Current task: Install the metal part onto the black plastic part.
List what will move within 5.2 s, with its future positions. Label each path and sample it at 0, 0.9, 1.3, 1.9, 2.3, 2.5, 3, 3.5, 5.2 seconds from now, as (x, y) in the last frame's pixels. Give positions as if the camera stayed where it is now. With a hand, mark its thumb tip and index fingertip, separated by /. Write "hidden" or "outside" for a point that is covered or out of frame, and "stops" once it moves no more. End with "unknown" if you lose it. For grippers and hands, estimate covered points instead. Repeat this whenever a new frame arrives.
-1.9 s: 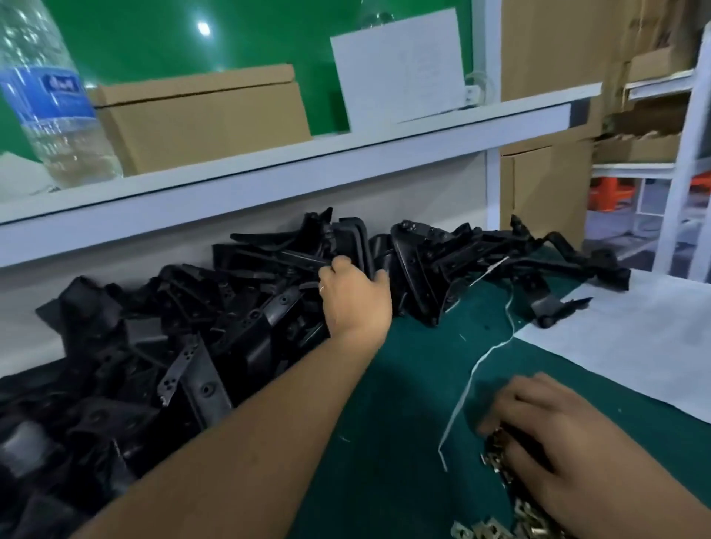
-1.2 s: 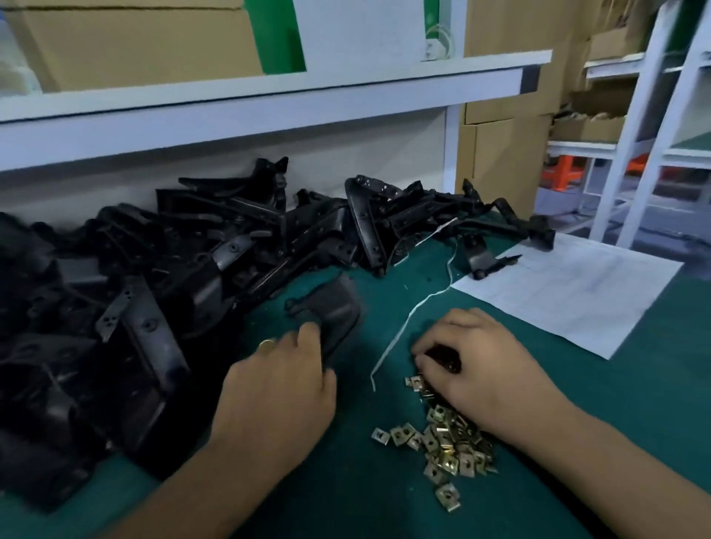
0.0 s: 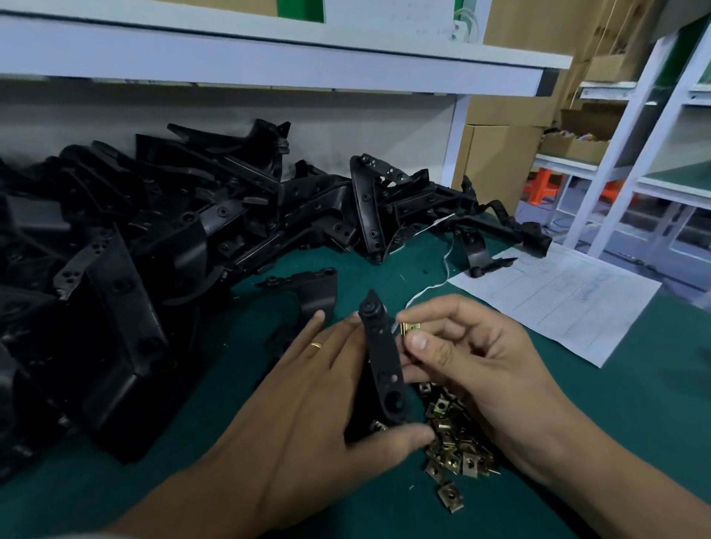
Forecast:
black plastic bracket: (380, 367) (368, 373) (382, 406) (354, 341) (363, 358) (363, 357) (356, 336) (358, 338) hidden
brass metal clip: (409, 329) (389, 343) (396, 374) (363, 309) (377, 330) (377, 330) (370, 308) (370, 311) hidden
brass metal clip: hidden hidden hidden hidden hidden hidden (408, 341) (380, 359) hidden
left hand: (432, 426)/(416, 325) (371, 417)/(359, 339) (386, 456)/(405, 358) (394, 378)/(354, 318) (393, 395)/(366, 330) (395, 396)/(365, 332) (387, 390)/(357, 321) (374, 394)/(354, 326) unknown
right hand: (416, 340)/(400, 323) (403, 346)/(392, 344) (405, 377)/(407, 376) (411, 380)/(411, 367) (419, 377)/(424, 373) (418, 372)/(423, 372) (424, 340)/(404, 334) (395, 365)/(386, 359) unknown

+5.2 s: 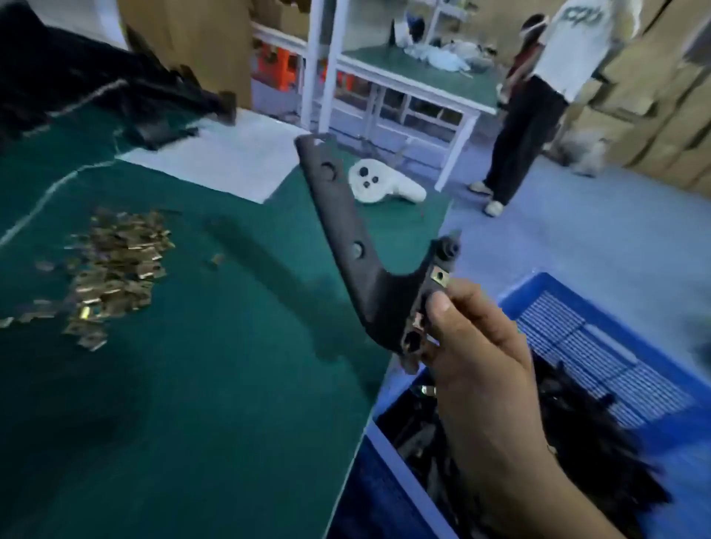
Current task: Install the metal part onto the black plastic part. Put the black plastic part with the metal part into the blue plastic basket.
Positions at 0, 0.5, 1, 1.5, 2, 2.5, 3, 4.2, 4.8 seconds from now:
brass metal clip: hidden hidden hidden hidden hidden hidden hidden (39, 225) outside

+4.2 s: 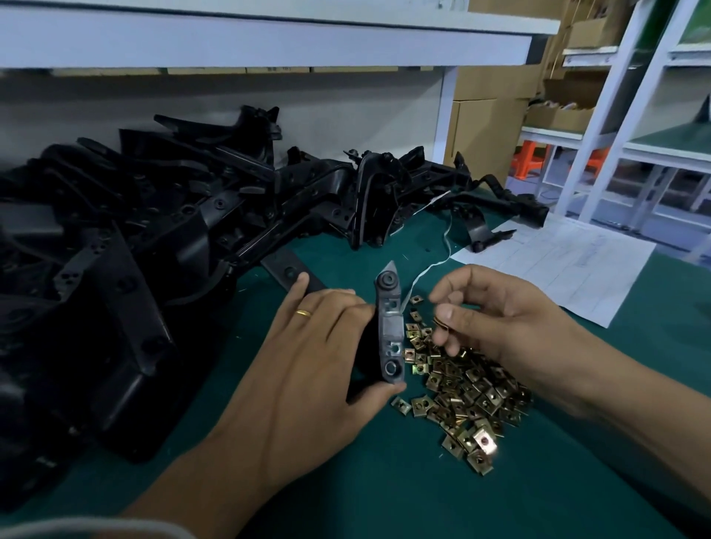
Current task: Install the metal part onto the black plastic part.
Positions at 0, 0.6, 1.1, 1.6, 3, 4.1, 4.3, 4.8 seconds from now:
black plastic bracket: (383, 331) (396, 339) (395, 333) (396, 333) (413, 335) (413, 336) (408, 339) (414, 345)
brass metal clip: (442, 322) (420, 318) (419, 310) (419, 309) (428, 311) (442, 301) (444, 299) (436, 322)
left hand: (405, 386)/(375, 320) (408, 391)/(382, 323) (405, 382)/(379, 315) (409, 386)/(383, 318) (413, 389)/(399, 308) (439, 403)/(406, 314) (427, 404)/(401, 318) (433, 412)/(403, 326)
right hand: (440, 314)/(435, 308) (437, 321)/(422, 304) (434, 315)/(420, 299) (430, 312)/(425, 299) (436, 317)/(426, 334) (479, 280)/(490, 320) (456, 299)/(432, 324) (448, 317)/(450, 355)

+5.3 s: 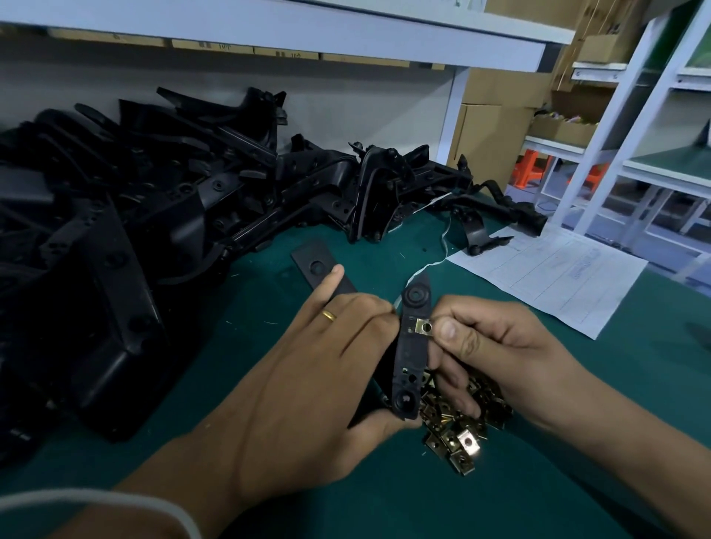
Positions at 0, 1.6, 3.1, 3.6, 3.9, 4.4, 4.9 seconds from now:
black plastic bracket: (407, 349) (429, 361) (373, 309) (372, 309) (376, 312) (378, 314) (374, 308)
brass metal clip: (422, 327) (439, 338) (375, 282) (374, 281) (379, 286) (381, 287) (377, 280)
brass metal clip: hidden hidden (410, 319) (407, 318) (400, 330) (407, 329) (409, 322)
left hand: (422, 416)/(398, 329) (433, 415)/(428, 325) (400, 360)/(364, 303) stops
right hand: (434, 323)/(436, 362) (452, 339)/(417, 318) (419, 324)/(417, 325) (421, 316)/(404, 323) (413, 321)/(405, 340) (411, 326)/(407, 349) (418, 313)/(416, 337)

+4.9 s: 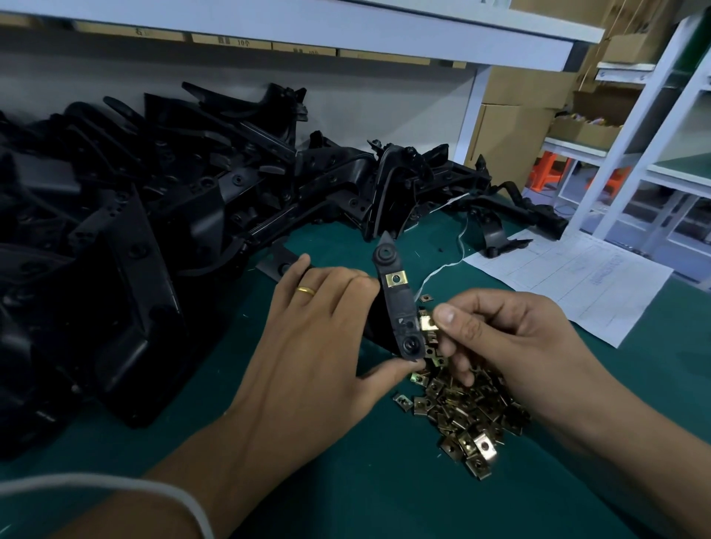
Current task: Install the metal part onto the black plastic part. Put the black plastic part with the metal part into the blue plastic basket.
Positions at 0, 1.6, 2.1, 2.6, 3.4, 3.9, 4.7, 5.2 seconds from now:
black plastic bracket: (392, 307) (507, 331) hidden hidden hidden hidden hidden hidden
black plastic bracket: (393, 193) (393, 193) (393, 193) (393, 193) (382, 183) (279, 263) (387, 346) (371, 352)
brass metal clip: (396, 279) (545, 283) hidden hidden hidden hidden hidden hidden
brass metal clip: (429, 322) (569, 344) hidden hidden hidden hidden hidden hidden
right hand: (438, 313)/(435, 338) (571, 312)/(573, 329) unknown

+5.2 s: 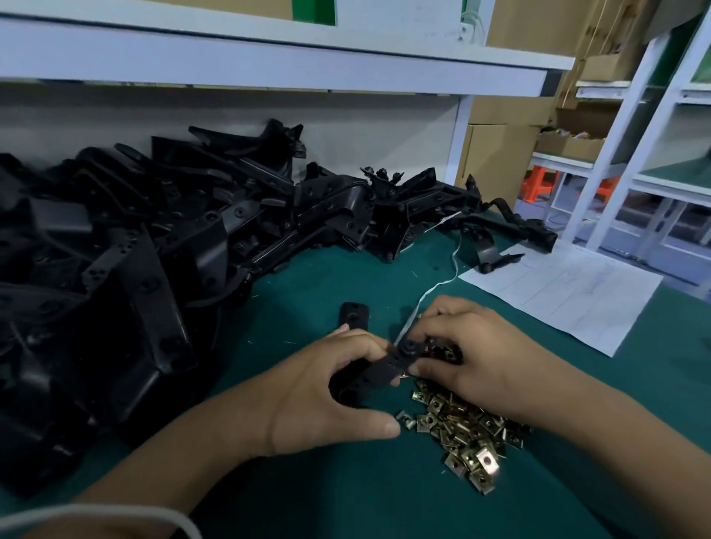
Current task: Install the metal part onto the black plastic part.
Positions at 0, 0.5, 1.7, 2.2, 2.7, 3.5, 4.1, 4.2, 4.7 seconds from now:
black plastic bracket: (372, 372) (348, 345) (335, 335) (366, 347) (356, 349) (364, 348) (374, 352) (371, 341) (356, 332)
brass metal clip: hidden (393, 377) (374, 332) hidden hidden hidden (412, 305) (414, 299) (391, 312)
left hand: (403, 429)/(399, 386) (364, 366)/(346, 355) (371, 340)/(346, 347) (346, 344)/(348, 334) (371, 341)/(353, 347) (378, 357)/(358, 352) (382, 367)/(365, 356) (381, 359)/(370, 346) (377, 334)/(361, 337)
right hand: (405, 366)/(402, 352) (395, 381)/(398, 374) (387, 339)/(385, 341) (389, 327)/(390, 343) (388, 328)/(385, 342) (391, 335)/(391, 343) (426, 305)/(419, 309) (428, 301)/(423, 304) (402, 316)/(394, 313)

